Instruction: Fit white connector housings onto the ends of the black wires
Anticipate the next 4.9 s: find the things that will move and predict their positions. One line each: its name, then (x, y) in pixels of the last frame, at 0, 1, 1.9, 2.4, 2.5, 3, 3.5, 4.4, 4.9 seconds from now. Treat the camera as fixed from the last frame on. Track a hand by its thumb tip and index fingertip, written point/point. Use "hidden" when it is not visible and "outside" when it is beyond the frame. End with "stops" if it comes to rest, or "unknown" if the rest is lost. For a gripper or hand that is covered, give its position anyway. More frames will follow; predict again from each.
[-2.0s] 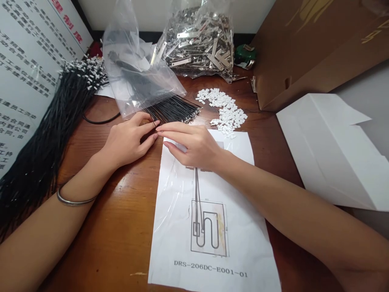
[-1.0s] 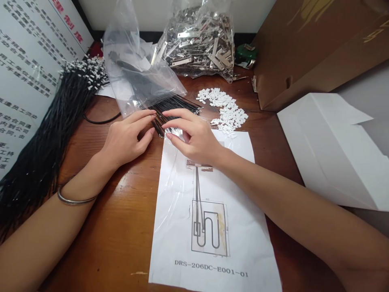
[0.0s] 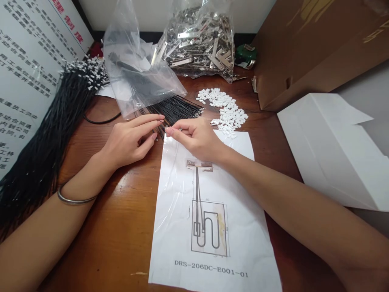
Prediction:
thin black wire with metal terminal: hidden hidden hidden hidden hidden (149, 115) (154, 117) (167, 126) (218, 107)
left hand: (154, 134)/(164, 125) (149, 134)/(160, 124) (167, 148)/(174, 129) (166, 143)/(167, 123) (166, 143)/(168, 123) (165, 141)/(166, 118) (154, 133)/(160, 117) (155, 134)/(162, 114) (156, 136)/(165, 114)
right hand: (161, 131)/(173, 142) (170, 138)/(153, 122) (171, 126)/(156, 122) (170, 126)/(157, 123) (170, 128)/(157, 126) (171, 130)/(161, 131) (169, 135)/(157, 125) (167, 132)/(160, 129) (175, 118)/(165, 115)

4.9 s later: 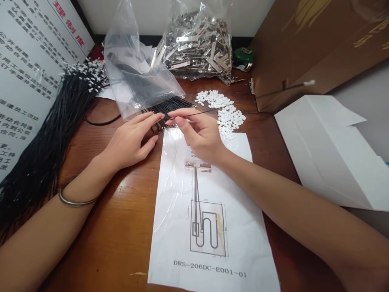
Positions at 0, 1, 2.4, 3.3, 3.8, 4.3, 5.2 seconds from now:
thin black wire with metal terminal: (216, 109) (189, 115) (154, 172) (155, 196) (151, 195) (153, 200) (149, 202)
left hand: (155, 138)/(164, 116) (161, 148)/(160, 150) (167, 152)/(165, 159) (175, 138)/(175, 145) (177, 150)/(174, 146) (178, 144)/(171, 150) (174, 140)/(171, 145)
right hand: (174, 120)/(164, 117) (205, 99)/(189, 101) (170, 121)/(175, 147) (172, 121)/(159, 125) (169, 121)/(159, 125) (166, 126)/(159, 131) (166, 129)/(162, 134)

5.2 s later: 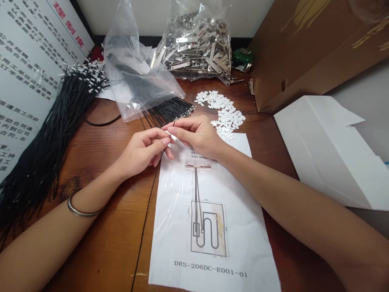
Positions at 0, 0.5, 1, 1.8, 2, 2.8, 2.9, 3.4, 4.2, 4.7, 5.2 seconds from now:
thin black wire with metal terminal: (150, 203) (157, 205) (156, 206) (152, 207) (152, 209) (150, 206) (149, 206) (146, 208) (137, 206) stops
small white connector housing: hidden hidden hidden hidden (210, 124) (167, 128) (168, 130) (171, 136) (169, 139) stops
left hand: (174, 140)/(171, 145) (179, 143)/(167, 146) (178, 141)/(166, 147) (175, 141)/(171, 140) (175, 138)/(168, 143) (170, 132)/(164, 138) (172, 133)/(165, 136) (173, 138)/(168, 144) (176, 141)/(167, 146) (172, 144)/(168, 148) (170, 144)/(167, 149)
right hand: (166, 129)/(162, 135) (167, 130)/(167, 135) (167, 129)/(162, 133) (213, 120)/(214, 122) (209, 129)/(212, 127) (164, 128)/(171, 130) (165, 130)/(172, 132) (170, 136)/(176, 139) (169, 137)/(173, 141) (171, 140)/(174, 144) (171, 141)/(174, 145)

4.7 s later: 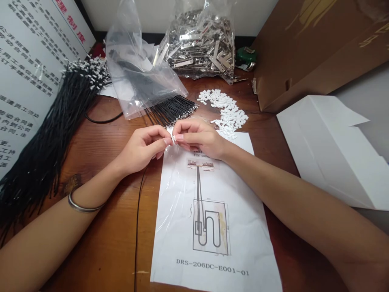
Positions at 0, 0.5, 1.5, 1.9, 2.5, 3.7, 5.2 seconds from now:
thin black wire with metal terminal: (138, 203) (138, 203) (133, 204) (131, 204) (132, 205) (130, 206) (127, 206)
right hand: (174, 138)/(177, 142) (174, 139)/(177, 143) (175, 140)/(178, 145) (172, 141)/(177, 145) (172, 137)/(177, 142) (173, 141)/(181, 149) (173, 143)/(182, 149)

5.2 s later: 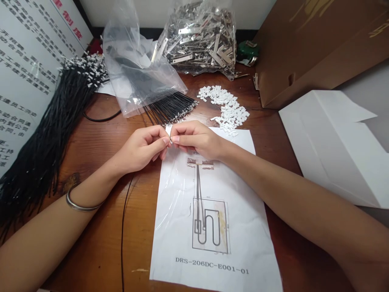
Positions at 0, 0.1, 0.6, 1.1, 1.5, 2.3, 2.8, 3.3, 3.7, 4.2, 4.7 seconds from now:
right hand: (171, 141)/(181, 147) (171, 141)/(181, 147) (171, 141)/(180, 147) (171, 140)/(179, 147) (170, 142)/(180, 148) (171, 136)/(177, 145) (173, 139)/(176, 148) (172, 143)/(176, 152) (172, 139)/(177, 147) (171, 131)/(175, 136) (169, 137)/(174, 142)

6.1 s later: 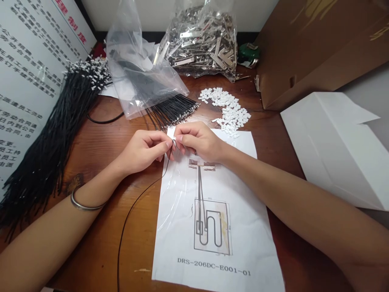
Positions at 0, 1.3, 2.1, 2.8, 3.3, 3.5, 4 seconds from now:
thin black wire with metal terminal: (131, 209) (129, 208) (137, 177) (106, 164) hidden hidden hidden
small white connector housing: (174, 140) (173, 136) (182, 115) (139, 107) hidden hidden hidden
left hand: (174, 144)/(171, 155) (178, 136)/(170, 147) (173, 139)/(169, 153) (139, 104)/(145, 136) (2, 92)/(74, 105) (127, 97)/(124, 115) (149, 132)/(142, 138)
right hand: (175, 139)/(183, 148) (174, 137)/(178, 149) (199, 91)/(197, 107) (204, 86)/(197, 104) (198, 88)/(191, 104) (191, 95)/(190, 108) (172, 120)/(175, 127)

